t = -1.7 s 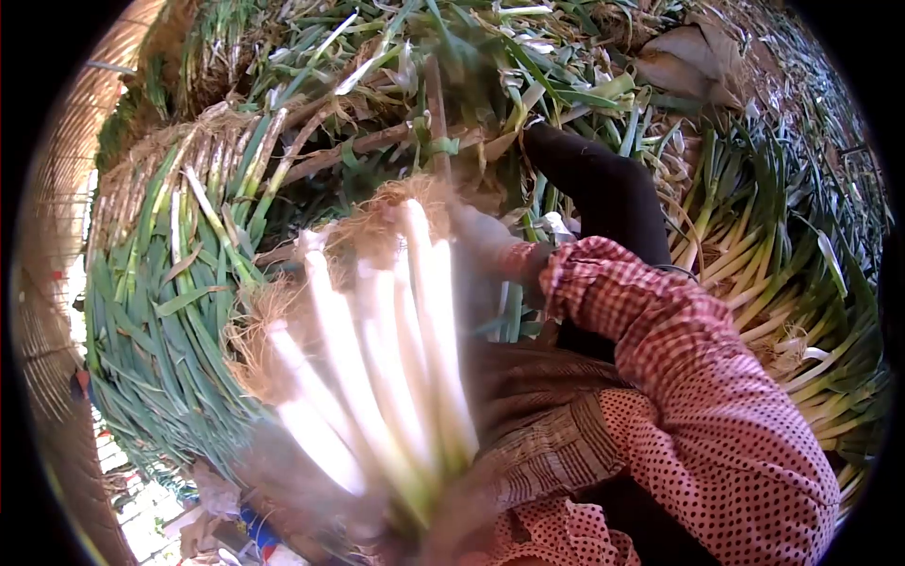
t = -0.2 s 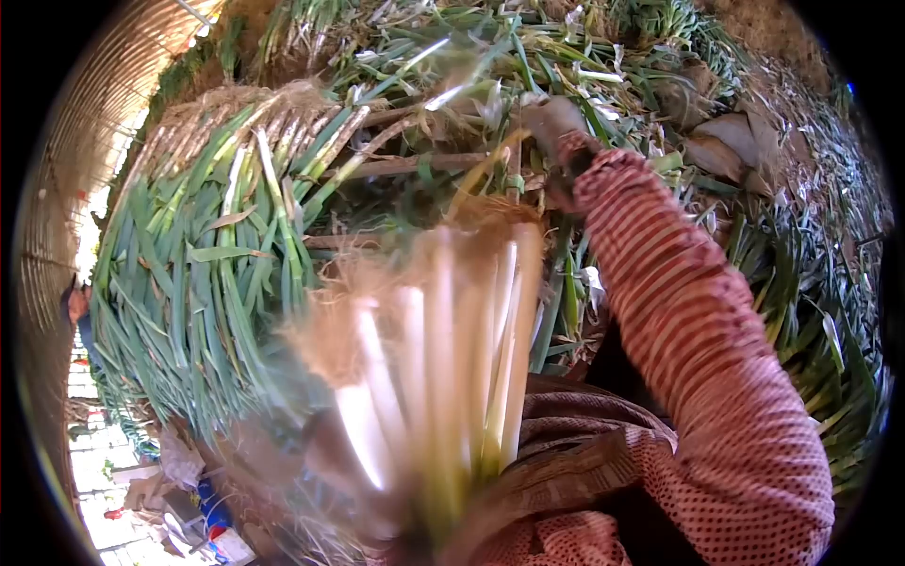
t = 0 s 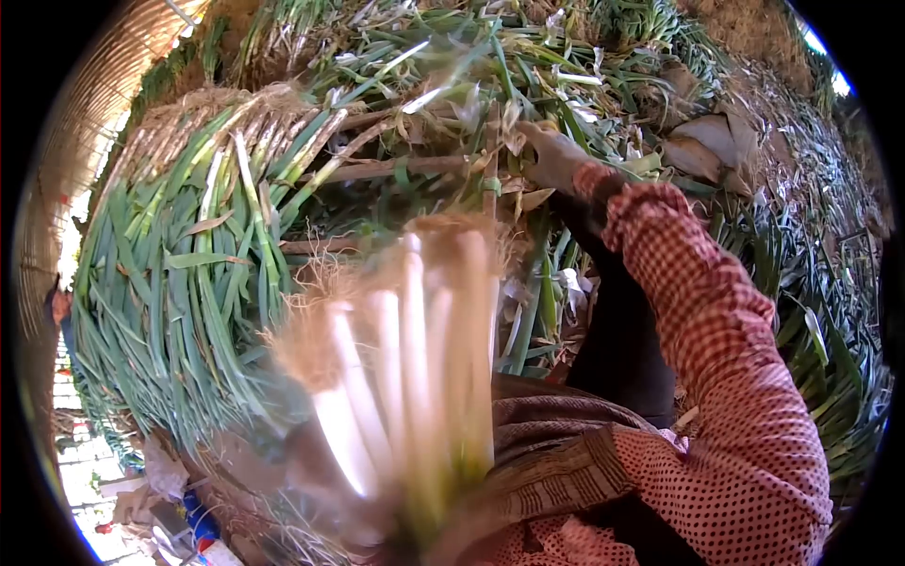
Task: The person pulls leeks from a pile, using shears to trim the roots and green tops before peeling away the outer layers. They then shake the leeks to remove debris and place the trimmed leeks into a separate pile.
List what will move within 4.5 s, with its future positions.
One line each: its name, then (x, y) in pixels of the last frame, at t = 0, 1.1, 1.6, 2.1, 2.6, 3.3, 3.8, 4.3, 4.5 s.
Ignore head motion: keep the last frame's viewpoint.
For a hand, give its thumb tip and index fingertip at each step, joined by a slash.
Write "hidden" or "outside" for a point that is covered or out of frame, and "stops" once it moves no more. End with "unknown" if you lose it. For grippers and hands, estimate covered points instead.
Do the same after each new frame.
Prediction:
bunch of peeled white leeks: (413, 389) (557, 344) (548, 422) (468, 445) (509, 250) (502, 257) (499, 260) (490, 246) (486, 246)
left hand: (392, 481)/(376, 453) (583, 404)/(559, 359) (584, 485)/(540, 437) outside (343, 240)/(340, 226) (301, 219)/(303, 230) (393, 263)/(375, 246) (334, 202)/(324, 211) (331, 197)/(319, 205)
right hand: (524, 155)/(521, 129) (766, 172)/(699, 151) (586, 421)/(529, 370) (525, 469)/(486, 459) (624, 263)/(569, 280) (594, 237)/(556, 251) (592, 239)/(555, 257) (587, 245)/(552, 247) (589, 246)/(552, 252)

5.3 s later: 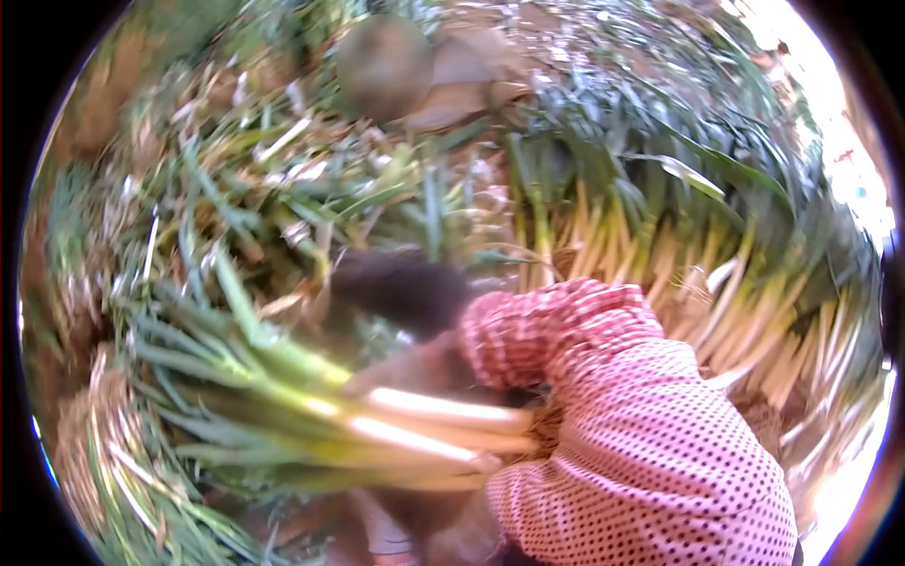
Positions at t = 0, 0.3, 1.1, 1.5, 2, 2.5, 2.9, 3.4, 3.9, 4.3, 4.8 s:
bunch of peeled white leeks: (346, 424) (342, 433) (554, 122) (516, 143) stops
left hand: (372, 479)/(387, 487) (358, 437)/(370, 442) (555, 152)/(528, 156) (412, 262)/(394, 228) (398, 320)/(356, 288) (383, 338)/(344, 303) (384, 330)/(352, 294) (384, 331)/(351, 294) (375, 335)/(338, 300) (381, 336)/(342, 291) (360, 348)/(320, 309)
right hand: (339, 433)/(319, 424) (364, 459)/(325, 435) (597, 112)/(583, 113) (532, 174)/(542, 170) (395, 240)/(414, 225) (369, 299)/(383, 284) (473, 212)/(499, 194) (468, 228)/(484, 228) (412, 317)/(438, 285) (412, 375)/(413, 372) (371, 246)/(372, 248)

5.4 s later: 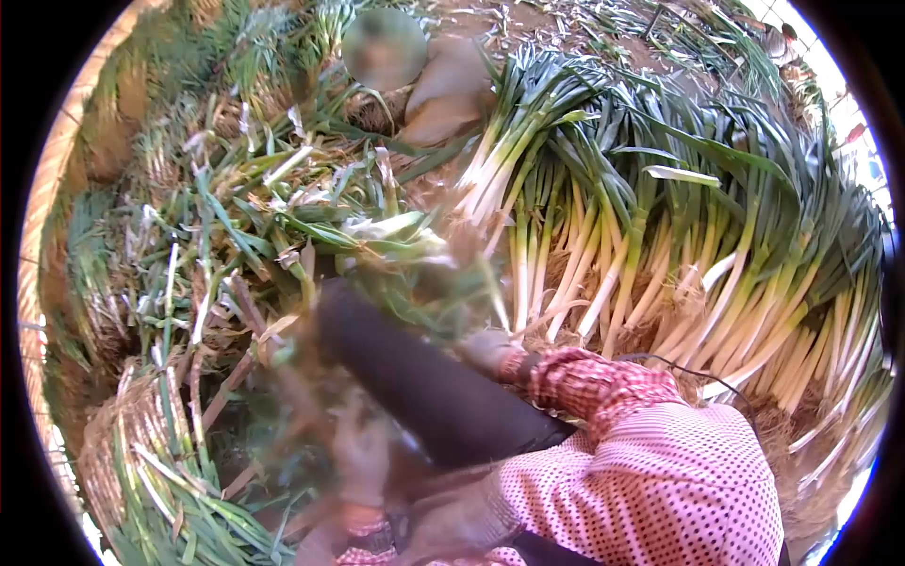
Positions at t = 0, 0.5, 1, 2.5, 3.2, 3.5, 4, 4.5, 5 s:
bunch of unpeeled leafy leeks: hidden hidden hidden (203, 563) (187, 534) (196, 539) (235, 517) (236, 478) (203, 489)
left hand: (375, 426)/(359, 403) (396, 545)/(386, 527) (374, 543)/(371, 527) outside (186, 535)/(178, 547) (201, 546)/(189, 542) (271, 537)/(256, 532) (234, 477)/(237, 484) (199, 467)/(208, 467)
right hand: (459, 358)/(461, 347) (501, 374)/(501, 358) (507, 387)/(508, 370) (262, 398)/(257, 380) (193, 539)/(208, 524) (206, 524)/(211, 517) (287, 493)/(288, 486) (266, 481)/(274, 476) (212, 487)/(217, 503)

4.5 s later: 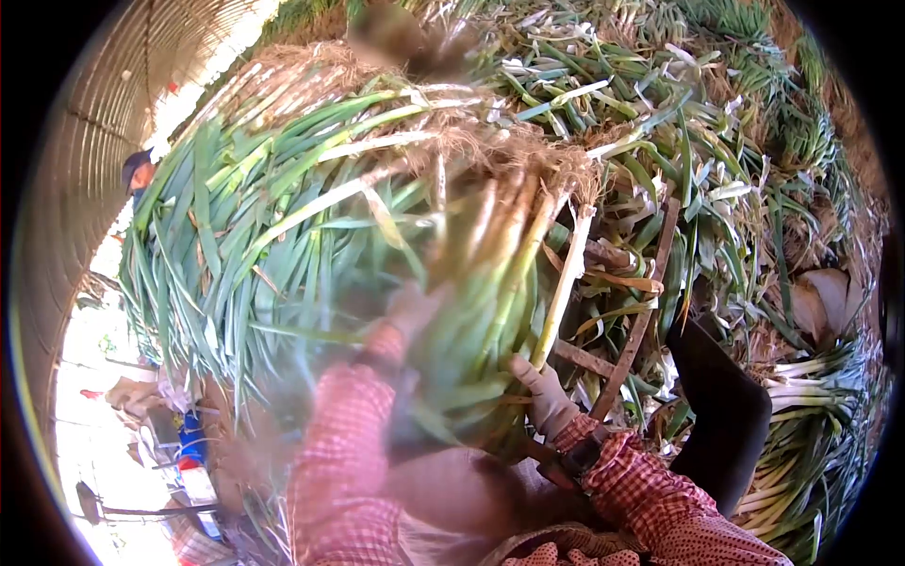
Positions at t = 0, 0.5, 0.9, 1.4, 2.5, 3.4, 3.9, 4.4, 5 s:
bunch of unpeeled leafy leeks: (481, 311) (504, 310) (510, 318) (542, 337) (818, 476) (533, 393) (526, 301) (518, 383) (504, 391)
long brown trimming shears: hidden hidden hidden hidden (790, 511) (606, 446) (591, 352) (643, 480) (633, 473)
left hand: (445, 284)/(423, 283) (484, 258)/(469, 260) (452, 300)/(427, 275) (537, 281)/(522, 241) (753, 504)/(762, 470) (524, 365)/(524, 352) (544, 301)/(526, 296) (573, 388)/(558, 367) (566, 397)/(551, 372)
right hand: (512, 361)/(503, 355) (522, 329)/(460, 320) (674, 313)/(662, 304) (670, 448)/(672, 448) (781, 530)/(781, 507) (592, 474)/(603, 395) (559, 316)/(566, 255) (633, 505)/(643, 436) (620, 503)/(629, 432)

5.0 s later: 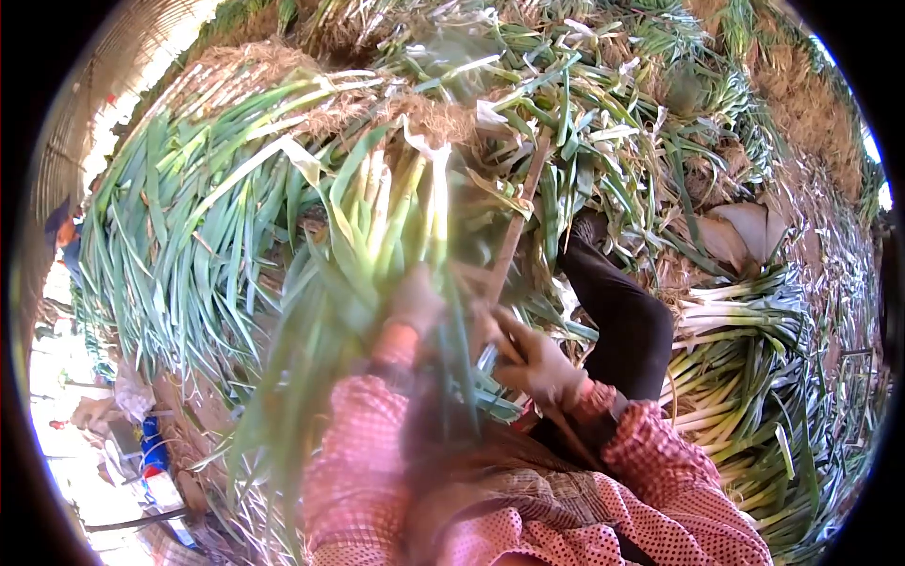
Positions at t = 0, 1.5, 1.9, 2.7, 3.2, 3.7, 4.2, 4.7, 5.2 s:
bunch of unpeeled leafy leeks: (375, 276) (377, 258) (386, 244) (403, 253) (420, 249) (394, 264) (386, 272) (409, 273) (402, 282)
long brown trimming shears: (509, 350) (491, 280) (481, 284) (505, 231) (557, 303) (501, 299) (472, 297) (539, 318) (512, 351)
left hand: (443, 296)/(430, 279) (450, 255)/(434, 243) (416, 220)/(404, 214) (445, 240)/(429, 227) (500, 266)/(483, 267) (430, 255)/(415, 241) (366, 288)/(345, 285) (450, 262)/(422, 260) (421, 291)/(408, 278)
right hand: (500, 378)/(499, 314) (476, 296)/(465, 236) (470, 292)/(464, 236) (481, 213)/(493, 185) (539, 310)/(545, 256) (492, 317)/(482, 251) (436, 285)/(429, 234) (518, 337)/(520, 274) (502, 382)/(496, 308)

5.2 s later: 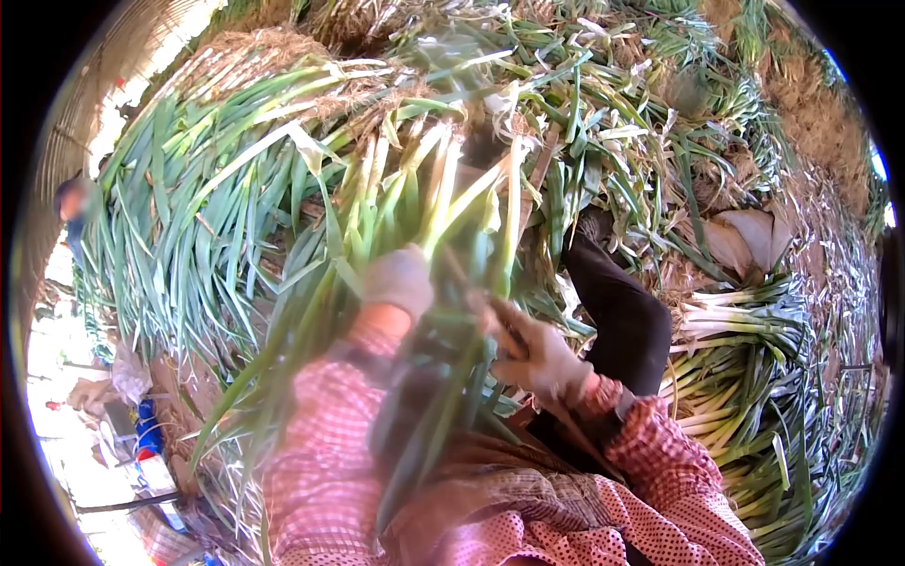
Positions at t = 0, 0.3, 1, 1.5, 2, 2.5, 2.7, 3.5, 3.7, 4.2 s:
bunch of unpeeled leafy leeks: (403, 269) (402, 267) (399, 255) (399, 264) (407, 276) (414, 279) (412, 276) (424, 269) (428, 264) (447, 255)
long brown trimming shears: (512, 342) (513, 341) (525, 273) (495, 319) (495, 295) (499, 369) (497, 343) (501, 288) (524, 288) (536, 289)
left hand: (422, 279)/(410, 265) (421, 272)/(406, 255) (422, 245)/(417, 237) (409, 262)/(389, 259) (428, 295)/(405, 280) (411, 280)/(392, 255) (411, 277)/(394, 257) (427, 275)/(412, 258) (433, 273)/(418, 261) (427, 256)/(427, 247)
right hand: (500, 373)/(497, 298) (502, 364)/(498, 292) (505, 299)/(497, 239) (484, 345)/(469, 275) (462, 292)/(468, 236) (492, 396)/(481, 325) (484, 377)/(477, 308) (470, 277)/(481, 224) (491, 279)/(488, 226) (500, 268)/(498, 214)

